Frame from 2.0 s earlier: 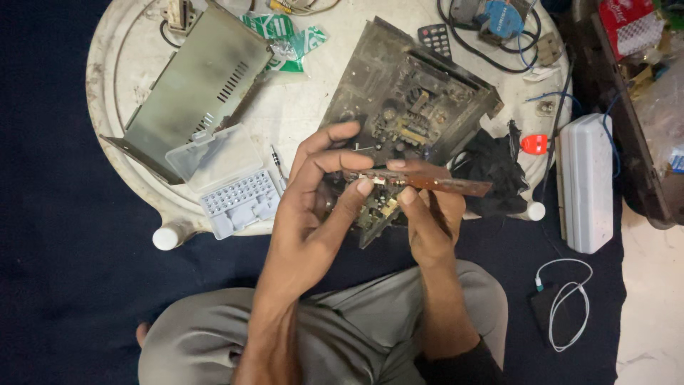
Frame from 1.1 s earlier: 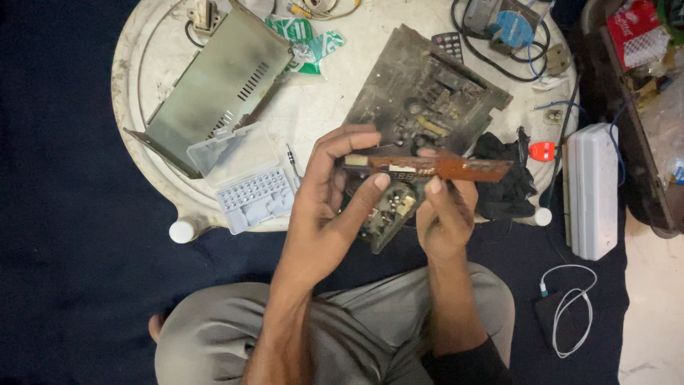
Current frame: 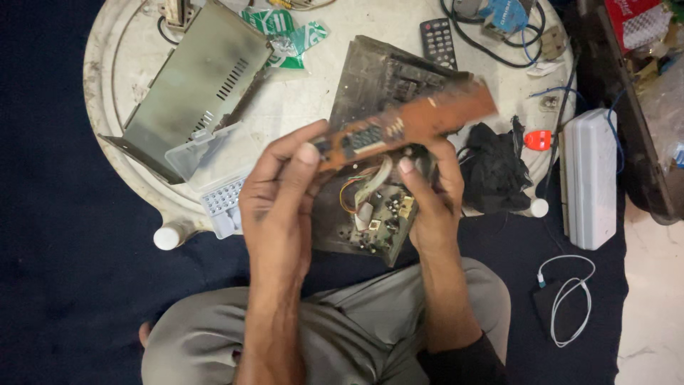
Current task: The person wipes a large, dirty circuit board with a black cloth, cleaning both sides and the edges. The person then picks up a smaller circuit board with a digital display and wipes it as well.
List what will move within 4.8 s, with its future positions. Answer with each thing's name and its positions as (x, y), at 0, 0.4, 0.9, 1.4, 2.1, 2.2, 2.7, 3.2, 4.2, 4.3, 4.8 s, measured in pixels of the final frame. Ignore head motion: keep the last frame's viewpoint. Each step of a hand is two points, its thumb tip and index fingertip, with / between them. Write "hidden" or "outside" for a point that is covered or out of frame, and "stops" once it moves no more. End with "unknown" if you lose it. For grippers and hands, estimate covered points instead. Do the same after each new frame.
narrow brown circuit board with digital display: (404, 124) (366, 102) (402, 120) (389, 113) (390, 116) (391, 116) (358, 90) (392, 118) (365, 101) (366, 105) (377, 102)
left hand: (306, 153)/(319, 129) (275, 149)/(290, 131) (336, 177)/(324, 149) (294, 148)/(320, 160) (294, 150)/(330, 153) (296, 151)/(332, 153) (270, 150)/(294, 138) (312, 171)/(284, 150) (292, 160)/(274, 145) (293, 162)/(276, 144) (299, 162)/(283, 145)
right hand: (404, 167)/(413, 136) (404, 169)/(416, 132) (403, 177)/(413, 144) (401, 177)/(404, 149) (402, 176)/(403, 153) (403, 175)/(405, 153) (429, 160)/(444, 120) (446, 153)/(445, 110) (447, 159)/(440, 121) (446, 159)/(439, 122) (455, 160)/(445, 120)

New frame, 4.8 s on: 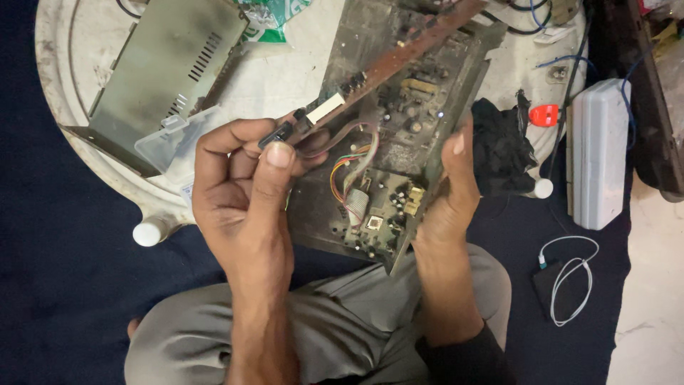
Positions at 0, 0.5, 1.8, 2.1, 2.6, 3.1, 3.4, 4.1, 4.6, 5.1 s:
dusty metal chassis with large circuit boards: (393, 128) (400, 127) (388, 121) (387, 122) (402, 131) (403, 141) (423, 154) (416, 164) (395, 161) (369, 158)
narrow brown circuit board with digital display: (372, 75) (355, 69) (331, 100) (330, 120) (381, 194) (328, 221) (330, 226) (332, 238) (318, 233) (309, 227)
left hand: (280, 149)/(262, 129) (270, 151)/(252, 128) (222, 145)/(238, 105) (217, 155)/(233, 119) (324, 181)/(281, 128) (353, 180)/(337, 148) (386, 185)/(372, 153) (362, 179)/(349, 165) (348, 175)/(334, 171) (333, 174)/(320, 163)
right hand: (460, 142)/(449, 93) (468, 146)/(451, 102) (443, 169)/(433, 107) (441, 165)/(432, 124) (454, 162)/(431, 128) (429, 183)/(437, 172) (424, 186)/(451, 178) (447, 184)/(437, 155) (417, 189)/(433, 188) (419, 184)/(435, 165)

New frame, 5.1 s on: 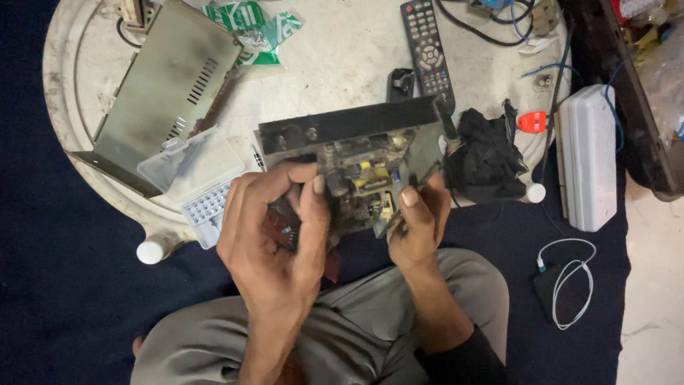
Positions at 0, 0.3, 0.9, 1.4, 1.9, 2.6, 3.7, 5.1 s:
dusty metal chassis with large circuit boards: (353, 169) (340, 165) (334, 162) (334, 159) (339, 161) (328, 162) (322, 163) (301, 161)
narrow brown circuit board with digital display: (294, 237) (292, 232) (283, 226) (287, 229) (285, 229) (287, 232) (287, 236) (243, 202)
left hand: (315, 186)/(302, 177) (303, 175)/(294, 164) (298, 173)/(290, 159) (302, 172)/(294, 160) (303, 177)/(294, 161) (299, 166)/(290, 146) (292, 168)/(285, 152) (329, 173)/(297, 139)
right hand: (406, 191)/(419, 172) (399, 184)/(387, 142) (394, 177)/(375, 138) (396, 173)/(386, 132) (394, 182)/(390, 150) (401, 168)/(378, 129) (392, 176)/(381, 129) (364, 174)/(367, 124)

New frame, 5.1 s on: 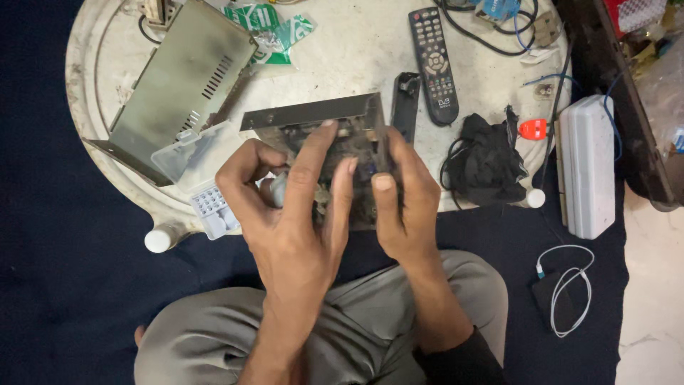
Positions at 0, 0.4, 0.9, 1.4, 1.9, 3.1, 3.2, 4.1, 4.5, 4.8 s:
dusty metal chassis with large circuit boards: (323, 158) (323, 172) (369, 159) (399, 154) (397, 147) (412, 180) (413, 178) (422, 191) (402, 179) (349, 168)
narrow brown circuit board with digital display: (269, 192) (281, 215) (283, 221) (284, 228) hidden hidden hidden hidden hidden hidden
left hand: (350, 170)/(324, 135) (347, 177)/(341, 157) (361, 197)/(330, 227) (291, 194)/(295, 175) (359, 176)/(351, 147) (414, 219)/(413, 206) (411, 221)/(412, 209) (392, 227)/(387, 225) (355, 201)/(342, 201) (326, 173)/(316, 172)
right hand: (382, 173)/(384, 128) (391, 187)/(389, 145) (430, 181)/(430, 150) (450, 169)/(425, 170) (464, 163)/(426, 154) (449, 182)/(439, 124) (456, 182)/(440, 123) (471, 194)/(447, 133) (457, 200)/(437, 129) (395, 183)/(418, 120)

